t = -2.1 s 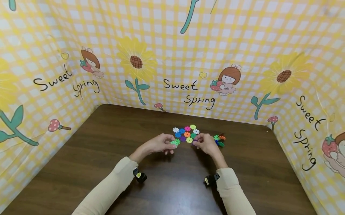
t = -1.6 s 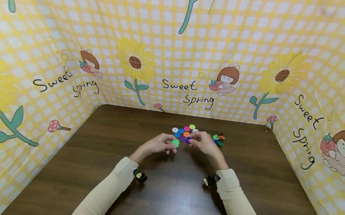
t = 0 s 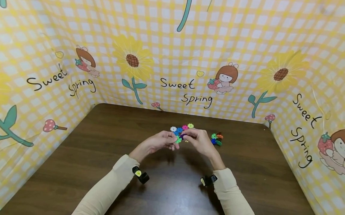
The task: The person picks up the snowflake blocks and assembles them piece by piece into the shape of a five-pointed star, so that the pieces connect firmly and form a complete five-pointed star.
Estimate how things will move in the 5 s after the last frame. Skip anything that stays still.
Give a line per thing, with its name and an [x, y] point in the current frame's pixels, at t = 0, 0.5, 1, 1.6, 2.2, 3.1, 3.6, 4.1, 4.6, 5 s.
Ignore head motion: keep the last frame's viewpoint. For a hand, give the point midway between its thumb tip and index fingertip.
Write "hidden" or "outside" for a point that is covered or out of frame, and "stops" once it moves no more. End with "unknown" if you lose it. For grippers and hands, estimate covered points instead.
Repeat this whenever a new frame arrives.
right hand: [176, 135] [175, 135] [179, 136] [180, 142] [180, 142] [179, 137] stops

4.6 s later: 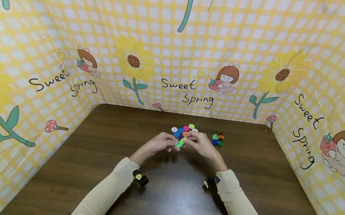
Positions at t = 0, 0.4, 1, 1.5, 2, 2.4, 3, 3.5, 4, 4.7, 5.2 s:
light green snowflake block: [180, 144] [180, 143] [178, 144] [179, 144] [180, 143] [181, 143] [181, 145] [187, 147] [207, 149] [217, 150] [218, 150]
purple snowflake block: [181, 138] [180, 137] [180, 138] [180, 138] [181, 138] [181, 138] [182, 139] [189, 141] [211, 144] [220, 146] hidden
yellow snowflake block: [183, 140] [183, 140] [184, 139] [184, 139] [184, 140] [184, 140] [185, 142] [193, 145] [212, 147] [222, 150] [223, 150]
left hand: [173, 143] [173, 142] [171, 144] [172, 144] [174, 143] [174, 143] [174, 144] [176, 145] [172, 141] [167, 127] [168, 132]
right hand: [178, 140] [178, 139] [180, 138] [179, 140] [178, 143] [178, 143] [180, 142] [188, 144] [207, 147] [218, 149] [210, 140]

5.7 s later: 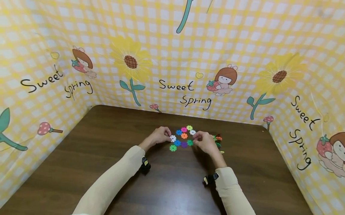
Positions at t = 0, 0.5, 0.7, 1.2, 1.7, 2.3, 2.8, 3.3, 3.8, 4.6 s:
white snowflake block: [172, 139] [175, 144] [174, 144] [176, 145] [179, 147] [180, 147] [179, 148] [178, 148] [175, 150] [177, 152]
dark green snowflake block: [190, 143] [190, 142] [190, 142] [188, 143] [186, 143] [185, 143] [183, 144] [181, 143] [176, 144] [177, 146]
left hand: [165, 138] [168, 143] [169, 144] [170, 145] [172, 146] [174, 147] [174, 148] [174, 148] [170, 151] [171, 152]
right hand: [187, 139] [183, 141] [184, 143] [182, 143] [180, 142] [180, 143] [177, 144] [175, 143] [176, 143] [178, 147]

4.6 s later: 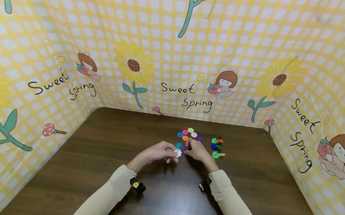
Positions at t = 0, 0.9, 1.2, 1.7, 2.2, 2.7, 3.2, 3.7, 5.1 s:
white snowflake block: [178, 153] [178, 150] [177, 150] [178, 149] [178, 151] [180, 154] [188, 156] [205, 161] hidden
dark green snowflake block: [178, 148] [179, 145] [179, 144] [179, 143] [178, 145] [181, 148] [191, 151] [208, 156] hidden
purple snowflake block: [184, 149] [185, 146] [184, 146] [184, 147] [183, 148] [185, 150] [194, 154] [211, 159] hidden
light green snowflake block: hidden hidden hidden hidden hidden hidden hidden [175, 149] [165, 150]
left hand: [172, 154] [172, 151] [172, 150] [173, 150] [172, 151] [174, 153] [171, 150] [170, 147] [162, 152]
right hand: [179, 149] [179, 145] [179, 146] [177, 146] [177, 148] [177, 150] [188, 154] [204, 159] [187, 145]

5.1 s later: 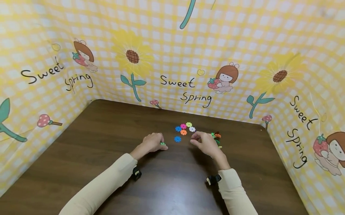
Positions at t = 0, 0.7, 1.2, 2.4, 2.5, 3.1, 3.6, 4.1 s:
light green snowflake block: [163, 145] [163, 144] [165, 143] [169, 146] [169, 146] [171, 144] stops
left hand: [160, 146] [158, 144] [159, 143] [162, 144] [162, 144] [165, 142] [167, 143] [168, 142]
right hand: [185, 140] [170, 139] [171, 142] [171, 144] [172, 143] stops

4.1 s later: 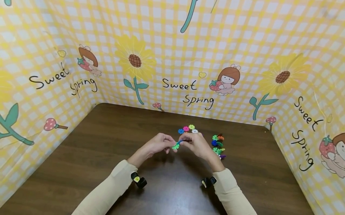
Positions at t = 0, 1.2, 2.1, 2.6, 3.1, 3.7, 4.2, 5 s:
purple snowflake block: hidden [200, 135] [197, 140] [192, 141] [184, 142] [182, 142] [184, 141] [182, 143]
right hand: [174, 143] [192, 135] [192, 139] [186, 141] [179, 142] [177, 142] [177, 141] [176, 144]

